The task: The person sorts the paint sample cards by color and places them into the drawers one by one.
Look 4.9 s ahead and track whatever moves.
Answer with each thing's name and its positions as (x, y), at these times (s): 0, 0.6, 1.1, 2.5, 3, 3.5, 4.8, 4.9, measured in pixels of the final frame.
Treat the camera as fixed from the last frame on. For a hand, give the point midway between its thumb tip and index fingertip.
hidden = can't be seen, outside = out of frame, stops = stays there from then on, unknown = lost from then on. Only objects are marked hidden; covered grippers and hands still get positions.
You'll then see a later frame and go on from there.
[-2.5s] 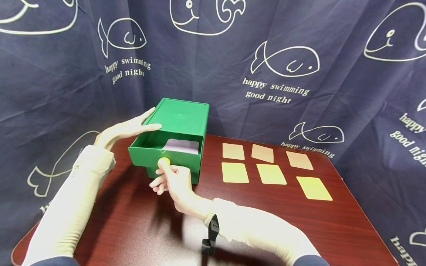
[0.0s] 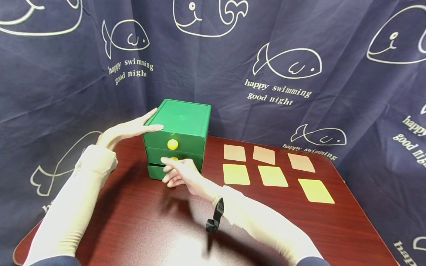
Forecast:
green drawer with yellow knob: (174, 156) (172, 157) (172, 159) (164, 181) (162, 190) (160, 194) stops
right hand: (165, 165) (170, 164) (170, 166) (159, 193) (156, 202) (155, 211) (235, 170) (235, 170)

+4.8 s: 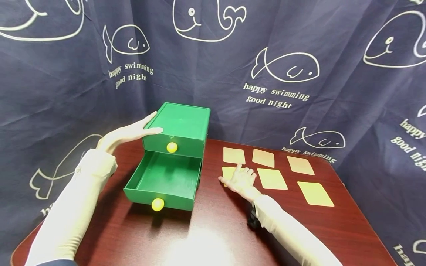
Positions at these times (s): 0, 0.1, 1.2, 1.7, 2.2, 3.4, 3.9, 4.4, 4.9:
yellow paint sample card: (231, 175) (230, 175) (221, 175) (213, 174) (201, 173) (171, 172) (168, 171) (171, 183) (173, 182)

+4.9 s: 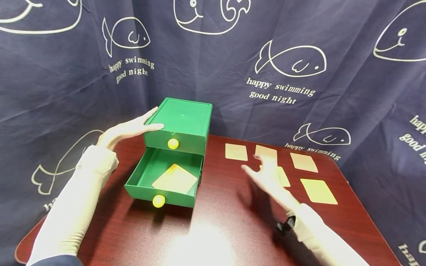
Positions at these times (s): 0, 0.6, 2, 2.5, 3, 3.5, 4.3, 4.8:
yellow paint sample card: (282, 177) (271, 174) (257, 166) (241, 163) (219, 166) (196, 168) (170, 170) (171, 173)
right hand: (253, 162) (278, 176) (265, 168) (250, 164) unknown

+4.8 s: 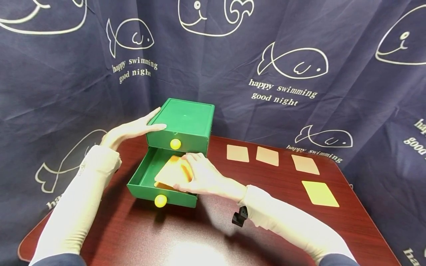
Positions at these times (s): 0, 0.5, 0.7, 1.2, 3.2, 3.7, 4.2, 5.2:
yellow paint sample card: (173, 173) (178, 180) (178, 180) (178, 180) (178, 180) (178, 180) (178, 180) hidden
yellow paint sample card: (320, 194) (320, 194) (320, 194) (314, 186) hidden hidden (210, 168) (170, 172)
right hand: (182, 173) (244, 166) (282, 168) (318, 185) unknown

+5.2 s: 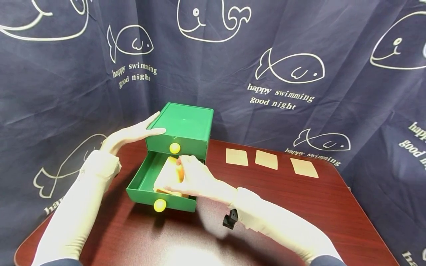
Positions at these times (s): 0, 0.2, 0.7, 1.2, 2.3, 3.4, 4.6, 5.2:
green drawer with yellow knob: (161, 199) (161, 199) (161, 199) (161, 199) (165, 191) (172, 176) (176, 161) (176, 162)
yellow paint sample card: (169, 175) (173, 183) (177, 183) (177, 183) (177, 183) (177, 183) hidden hidden
right hand: (176, 177) (177, 180) (161, 228) (156, 208) (160, 201) (169, 182) (174, 167) (170, 184)

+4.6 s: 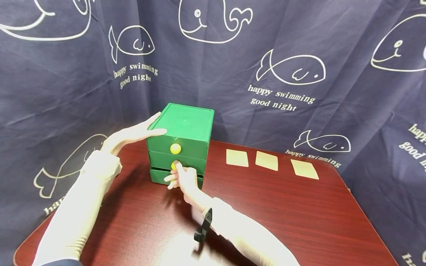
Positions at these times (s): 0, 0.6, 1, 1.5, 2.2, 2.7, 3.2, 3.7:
green drawer with yellow knob: (168, 177) (168, 177) (175, 179) (174, 180) (173, 183) (170, 187) (166, 199) (164, 209)
right hand: (175, 167) (171, 184) (172, 184) (171, 186) (171, 191) (169, 196) (164, 208) (161, 219)

